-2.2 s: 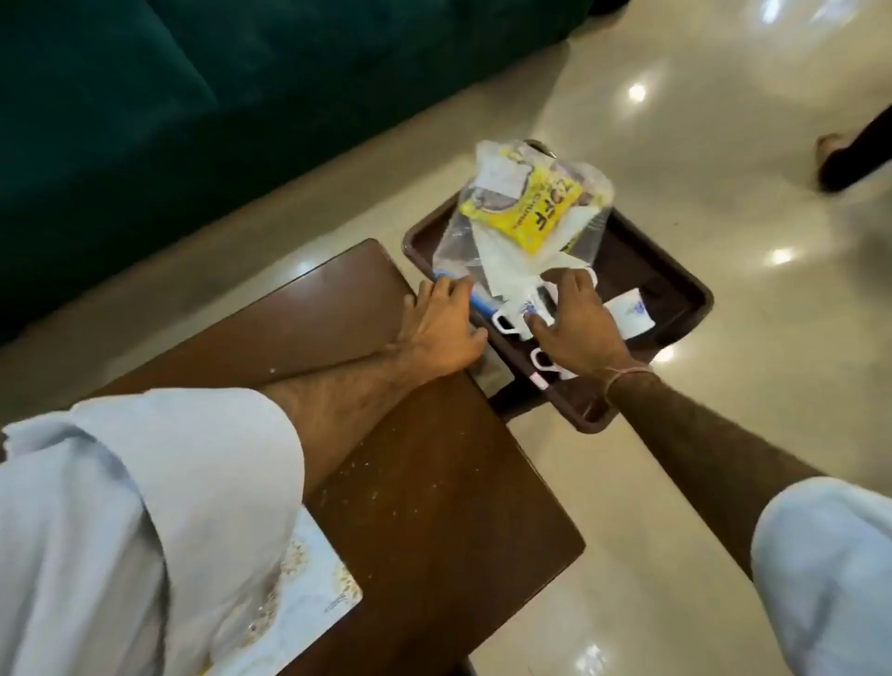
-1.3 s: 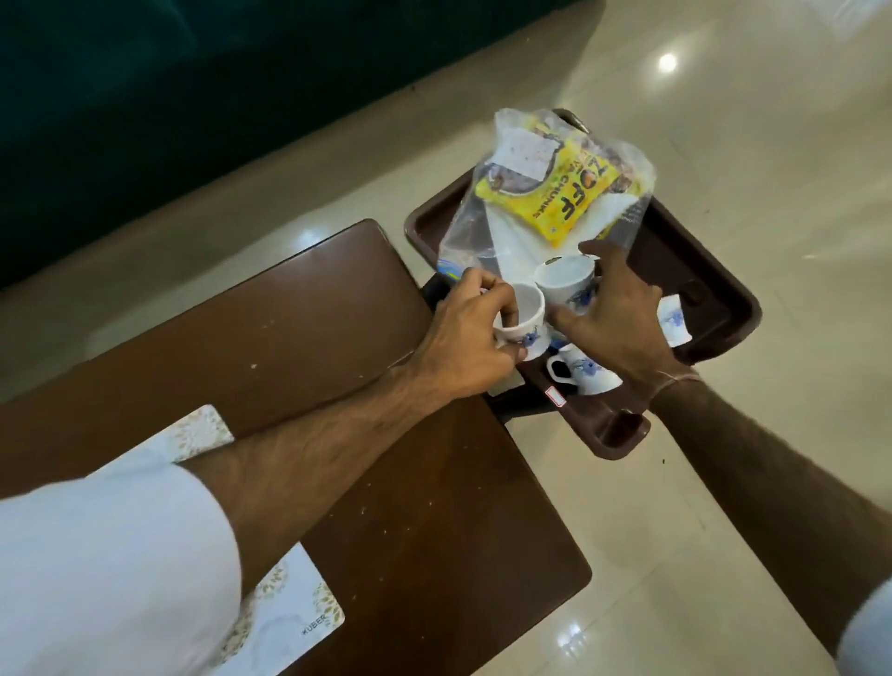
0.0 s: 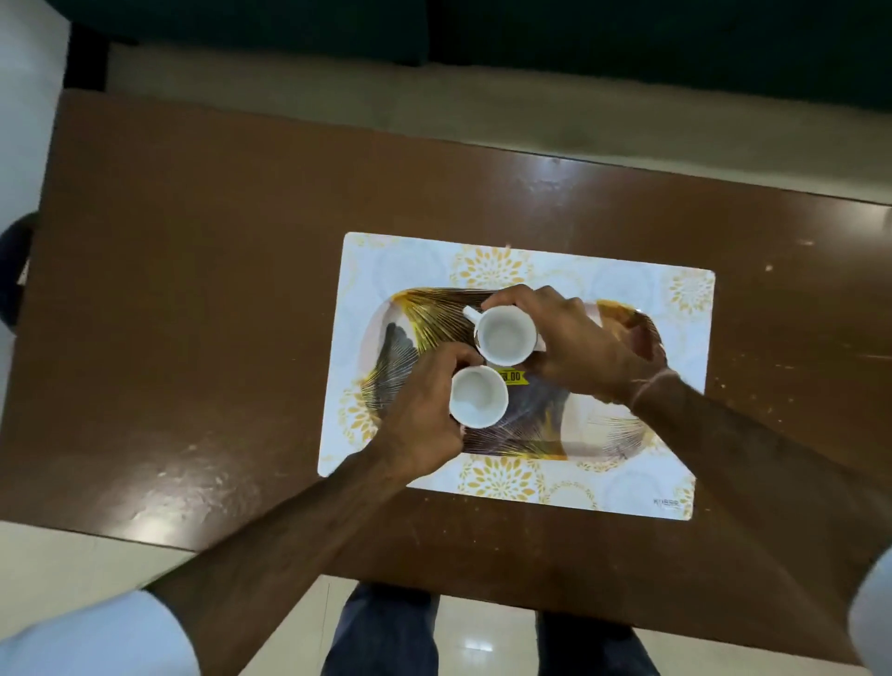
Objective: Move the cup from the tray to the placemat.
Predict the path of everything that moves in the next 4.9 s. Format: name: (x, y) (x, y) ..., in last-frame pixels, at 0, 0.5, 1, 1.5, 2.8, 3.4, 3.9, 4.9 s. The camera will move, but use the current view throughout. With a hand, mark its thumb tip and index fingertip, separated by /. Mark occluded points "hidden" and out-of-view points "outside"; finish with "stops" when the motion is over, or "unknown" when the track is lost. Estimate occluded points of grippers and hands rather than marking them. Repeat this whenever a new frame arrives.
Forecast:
white cup with blue flowers: (505, 334) (500, 343) (495, 342) (487, 341) stops
white cup with blue flowers: outside outside outside outside outside (666, 393) (553, 414) (547, 412)
white cup with blue flowers: outside outside outside outside outside (752, 334) (563, 343) (554, 347)
left hand: (467, 428)/(478, 359) (468, 427)/(465, 364) (536, 352)/(528, 321) outside outside (708, 404)/(649, 359) (594, 414)/(530, 401) (490, 446)/(455, 382)
right hand: (509, 363)/(489, 305) (505, 363)/(467, 321) (635, 334)/(613, 282) outside outside (720, 365)/(764, 304) (549, 369)/(568, 314) (542, 460)/(569, 390)

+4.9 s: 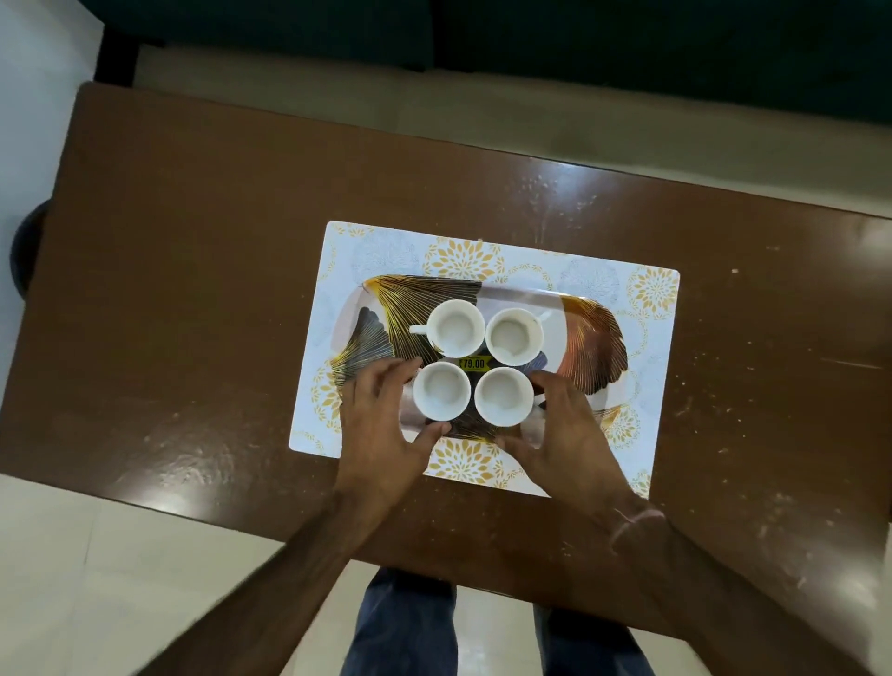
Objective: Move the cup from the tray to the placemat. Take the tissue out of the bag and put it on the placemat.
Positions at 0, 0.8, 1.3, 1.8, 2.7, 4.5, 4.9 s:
left hand: (447, 427)/(416, 364) (399, 339)/(430, 294) (391, 320)/(439, 283) (596, 304)/(617, 277) outside outside outside
right hand: (496, 443)/(527, 377) (548, 349)/(519, 305) (554, 348)/(535, 307) (710, 349)/(714, 309) outside unknown

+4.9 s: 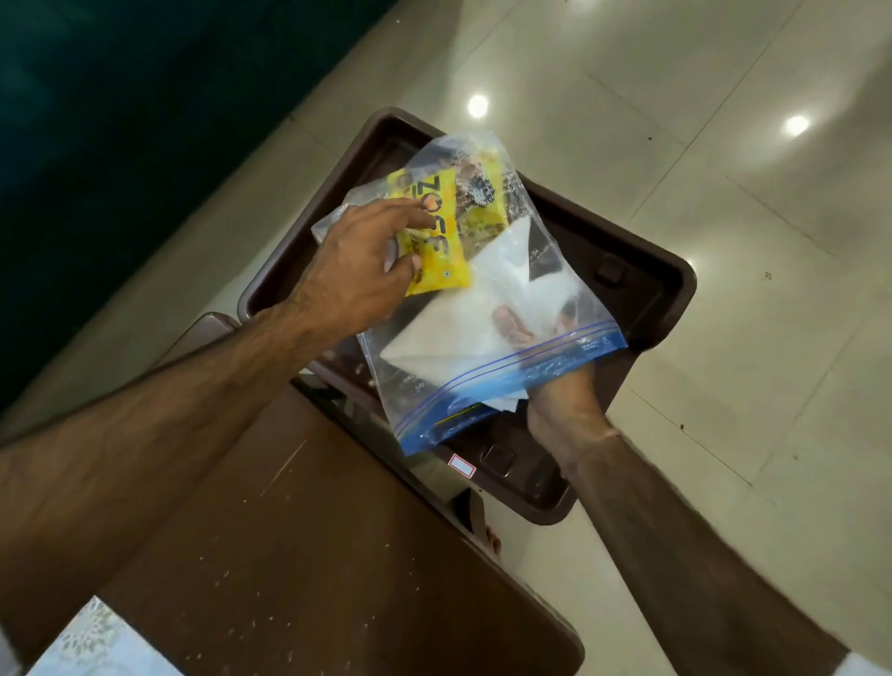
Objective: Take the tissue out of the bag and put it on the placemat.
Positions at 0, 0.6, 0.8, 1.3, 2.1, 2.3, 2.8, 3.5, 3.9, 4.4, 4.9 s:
white folded tissues: (481, 318) (561, 571) (457, 622) outside outside outside outside outside outside outside outside
clear zip bag with blue seal: (471, 290) (451, 272) stops
left hand: (412, 261)/(427, 221) (546, 538)/(517, 477) (413, 635)/(414, 585) outside outside outside outside outside outside outside outside
right hand: (498, 316)/(531, 286) (603, 561)/(590, 512) (511, 594)/(479, 555) outside outside outside outside outside outside outside outside

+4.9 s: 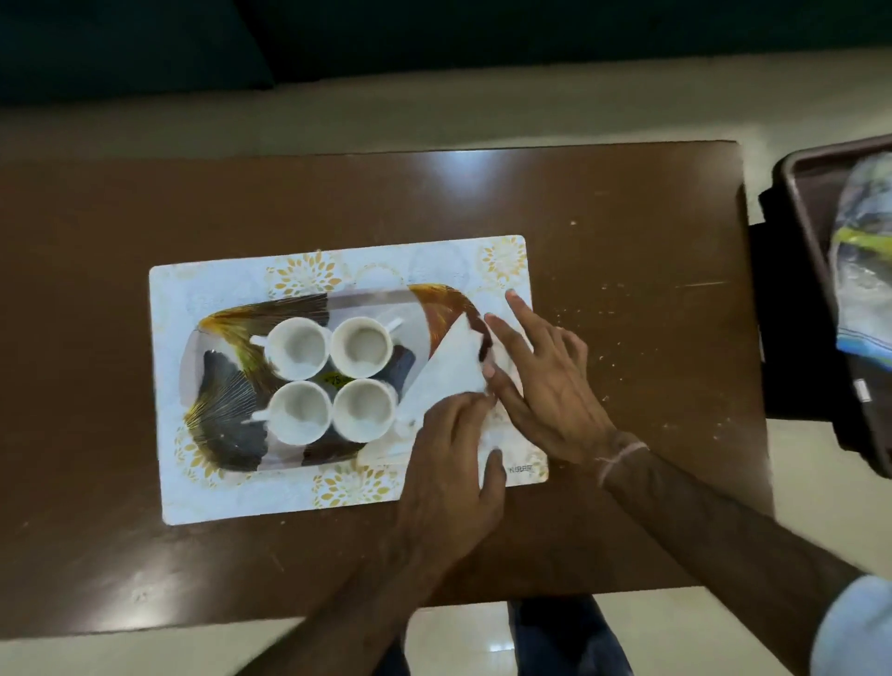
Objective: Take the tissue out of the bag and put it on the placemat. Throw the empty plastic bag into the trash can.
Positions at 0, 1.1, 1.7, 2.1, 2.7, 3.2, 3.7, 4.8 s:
clear zip bag with blue seal: (864, 258) outside outside (848, 283) (774, 245) (805, 232) (793, 212) hidden
yellow Zoff snack bag: (867, 230) (867, 230) (867, 230) (889, 273) outside outside outside hidden
left hand: (505, 449)/(486, 404) outside outside outside (882, 117)/(865, 127) (843, 161)/(800, 188) (813, 179)/(806, 178) unknown
right hand: (487, 363)/(486, 316) outside outside unknown

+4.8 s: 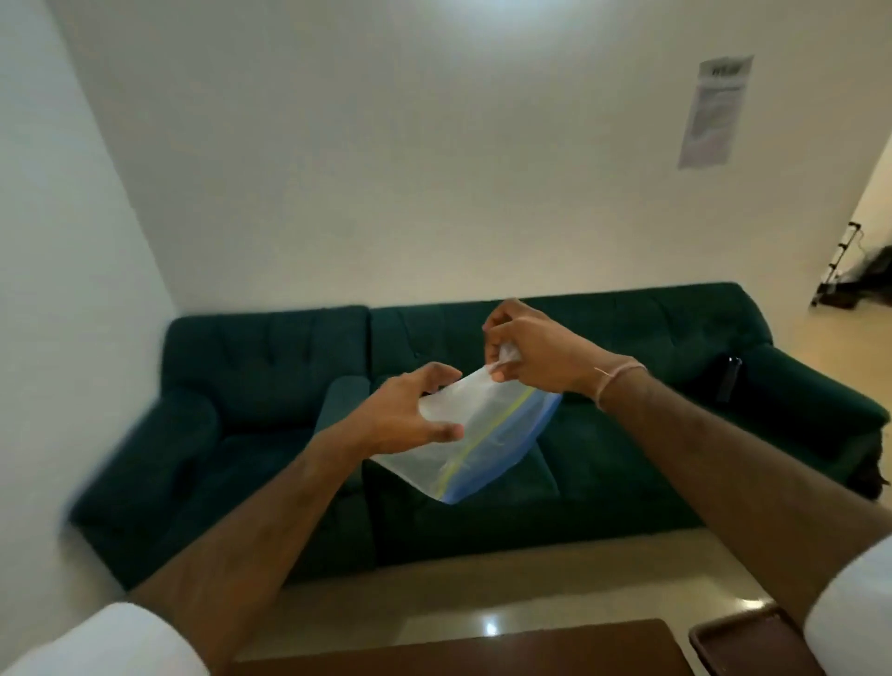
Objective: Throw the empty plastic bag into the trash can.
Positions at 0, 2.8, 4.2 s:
clear zip bag with blue seal: (474, 432) outside outside
left hand: (462, 433)/(462, 383) outside outside
right hand: (493, 376)/(491, 368) outside outside

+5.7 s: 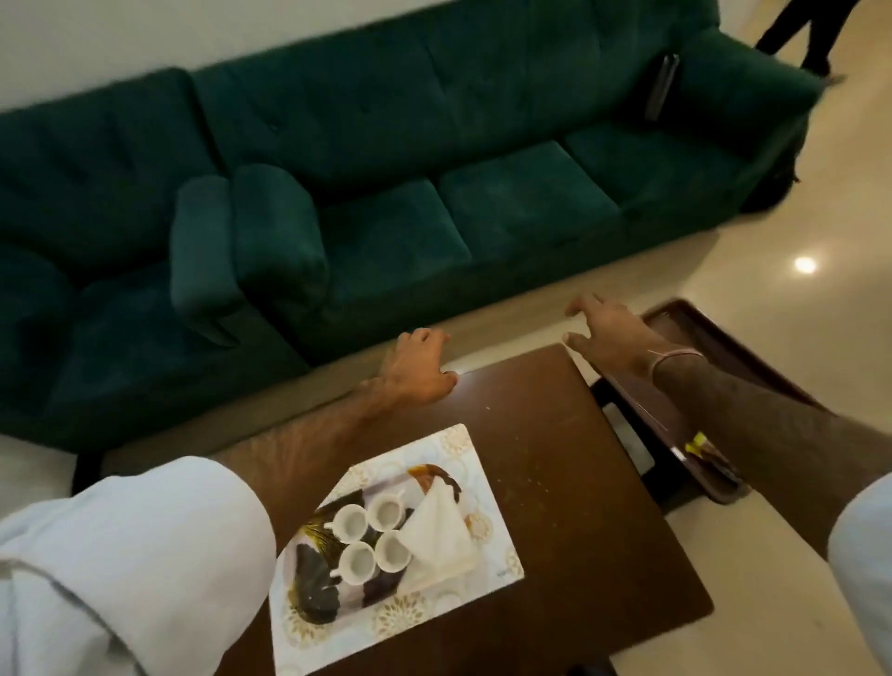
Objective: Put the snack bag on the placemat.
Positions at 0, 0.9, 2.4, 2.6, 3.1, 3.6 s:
yellow Zoff snack bag: (704, 450) (745, 432) (333, 437) (248, 497) (274, 575) (285, 572)
yellow Zoff snack bag: hidden (752, 399) (522, 408) (460, 470) (451, 524) (431, 525)
left hand: (454, 374)/(445, 334) (746, 444)/(703, 420) (341, 454)/(340, 444) (262, 508)/(265, 500) (283, 585)/(274, 578) (303, 577)/(281, 542)
right hand: (562, 335)/(568, 314) (770, 410)/(792, 421) (529, 406)/(524, 392) (464, 456)/(458, 451) (433, 511)/(431, 486) (425, 514)/(415, 486)

